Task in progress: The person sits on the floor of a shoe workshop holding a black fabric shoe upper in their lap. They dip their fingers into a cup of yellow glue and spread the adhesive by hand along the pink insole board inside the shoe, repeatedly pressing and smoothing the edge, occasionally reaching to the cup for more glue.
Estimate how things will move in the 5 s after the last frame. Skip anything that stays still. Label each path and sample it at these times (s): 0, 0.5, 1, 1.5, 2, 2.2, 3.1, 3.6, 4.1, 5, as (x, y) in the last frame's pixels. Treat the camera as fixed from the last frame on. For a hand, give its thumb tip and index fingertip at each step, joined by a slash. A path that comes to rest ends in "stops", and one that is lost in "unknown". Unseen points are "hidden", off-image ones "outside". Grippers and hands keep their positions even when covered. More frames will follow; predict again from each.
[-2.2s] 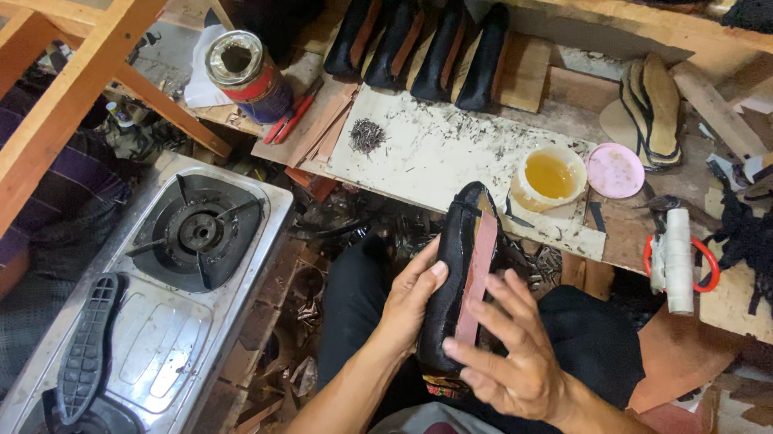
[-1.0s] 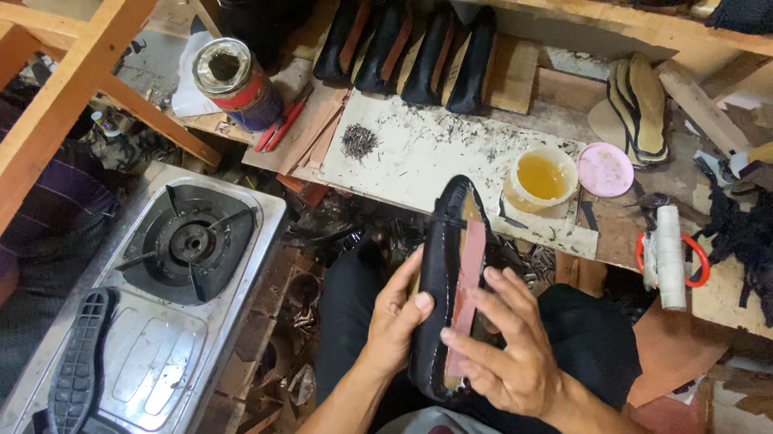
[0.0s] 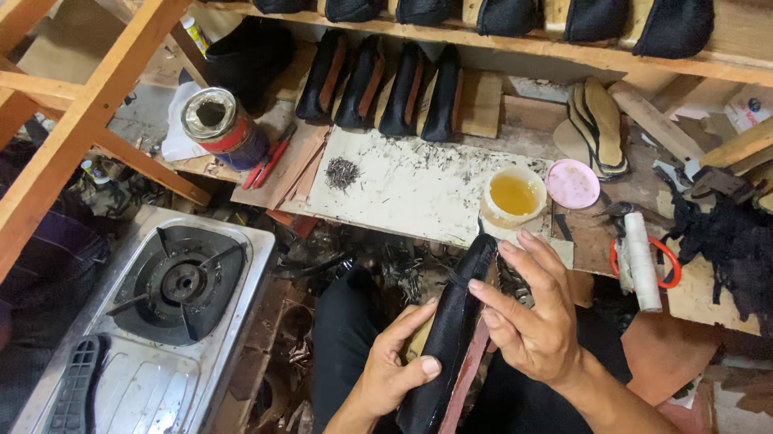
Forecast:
black shoe on a last with pink insole strip: (454, 338) (399, 299) (400, 347) (411, 339) (429, 337) (428, 336) (427, 335) (418, 334) (407, 328) (434, 330)
left hand: (435, 366)/(440, 304) (365, 313)/(381, 281) (362, 322)/(421, 313) (385, 330)/(408, 293) (408, 336)/(423, 293) (409, 338)/(423, 293) (404, 334)/(420, 292) (393, 321)/(419, 287) (379, 311)/(399, 279) (409, 332)/(424, 285)
right hand: (488, 307)/(474, 282) (449, 402)/(471, 303) (481, 271)/(484, 234) (500, 225)/(506, 224) (474, 296)/(464, 262) (467, 295)/(463, 267) (477, 292)/(471, 266) (466, 296)/(459, 269) (479, 244)/(489, 220) (461, 296)/(452, 268)

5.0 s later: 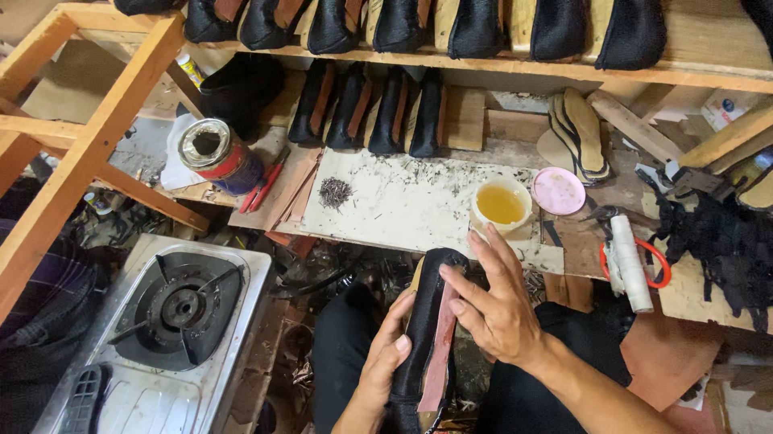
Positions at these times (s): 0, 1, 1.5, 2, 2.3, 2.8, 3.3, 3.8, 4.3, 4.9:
black shoe on a last with pink insole strip: (428, 339) (408, 338) (407, 335) (424, 335) (419, 330) (420, 331) (428, 328) (424, 324) (414, 328) (411, 324)
left hand: (403, 341)/(417, 295) (380, 325)/(402, 295) (379, 326)/(394, 288) (396, 336)/(411, 290) (389, 330)/(404, 286) (393, 330)/(408, 285) (401, 325)/(412, 283) (401, 318)/(412, 281) (390, 311)/(402, 283) (378, 313)/(395, 280)
right hand: (451, 303)/(440, 276) (467, 259)/(465, 237) (489, 224)/(500, 225) (440, 326)/(429, 287) (433, 370)/(419, 341) (434, 351)/(419, 327) (442, 325)/(431, 298) (430, 358)/(418, 335) (462, 276)/(463, 252) (476, 257)/(478, 259)

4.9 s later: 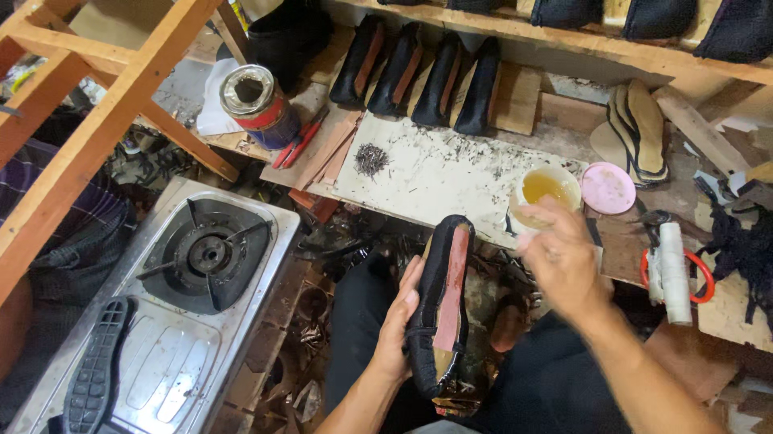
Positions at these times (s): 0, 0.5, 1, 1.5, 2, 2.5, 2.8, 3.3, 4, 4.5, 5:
black shoe on a last with pink insole strip: (440, 307) (451, 314) (456, 322) (456, 328) (430, 311) (446, 294) (460, 298) (446, 302) (447, 296) (449, 303) (449, 311)
left hand: (409, 292)/(427, 261) (425, 303)/(442, 266) (424, 324)/(446, 275) (424, 328)/(451, 280) (394, 300)/(421, 265) (414, 284)/(447, 243) (427, 282)/(456, 246) (414, 284)/(448, 257) (417, 274)/(451, 256) (424, 282)/(456, 252) (423, 280)/(461, 273)
right hand: (518, 249)/(518, 252) (467, 353)/(449, 333) (473, 313)/(465, 290) (498, 282)/(494, 259) (523, 213)/(541, 196) (464, 337)/(453, 314) (455, 351)/(440, 320) (486, 299)/(491, 267) (475, 336)/(462, 313) (453, 333)/(439, 314) (443, 375)/(426, 352)

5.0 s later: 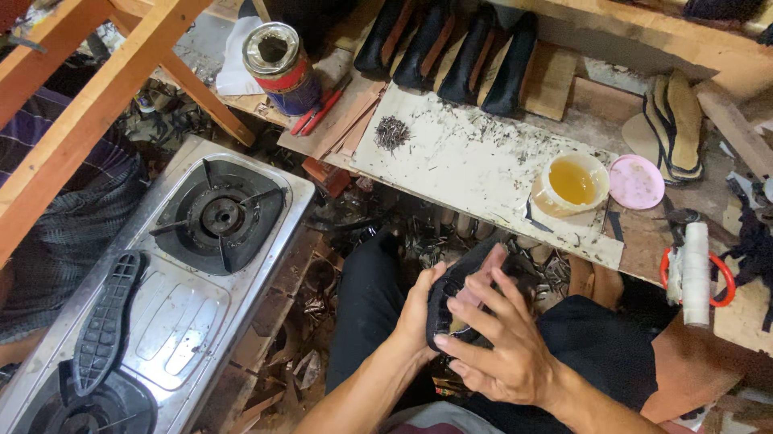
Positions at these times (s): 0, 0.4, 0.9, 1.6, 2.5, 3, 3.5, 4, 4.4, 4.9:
black shoe on a last with pink insole strip: (461, 295) (462, 301) (464, 291) (450, 289) (448, 280) (454, 288) (438, 316) (460, 316) (458, 303) (454, 296)
left hand: (439, 263)/(477, 259) (440, 266)/(478, 269) (440, 279)/(464, 241) (417, 268)/(455, 246) (413, 260)/(446, 259) (414, 269)/(455, 246) (396, 301)/(437, 269) (412, 305)/(466, 268) (411, 301)/(456, 256) (414, 295)/(449, 250)
right hand: (454, 357)/(439, 334) (452, 367)/(440, 345) (459, 357)/(450, 336) (518, 270)/(519, 253) (443, 354)/(431, 326) (458, 341)/(449, 311) (546, 205)/(571, 176) (542, 283)/(510, 257) (478, 356)/(461, 322) (447, 355)/(445, 316)

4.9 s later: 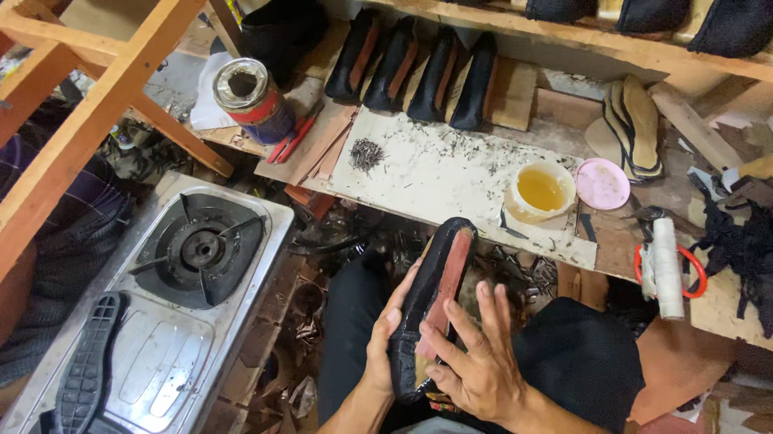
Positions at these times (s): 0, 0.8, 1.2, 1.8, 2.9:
black shoe on a last with pink insole strip: (431, 307) (409, 328) (426, 328) (418, 307) (430, 286)
left hand: (390, 310)/(425, 262) (359, 324)/(415, 284) (382, 323)/(430, 282) (374, 301)/(415, 268) (392, 278)/(423, 249)
right hand: (430, 367)/(425, 328) (536, 197)/(547, 200) (490, 278)/(478, 253) (522, 209)/(538, 190) (433, 357)/(421, 323)

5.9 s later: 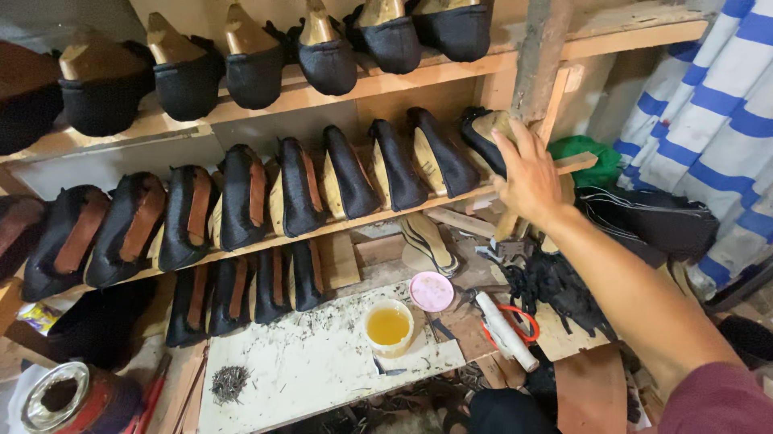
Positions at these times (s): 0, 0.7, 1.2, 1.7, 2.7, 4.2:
black shoe on a last with pink insole strip: (493, 141) (498, 154) (522, 339) outside outside outside
right hand: (487, 177)/(490, 122) (503, 195)/(501, 141) (598, 385)/(590, 331) outside/(376, 404) outside outside

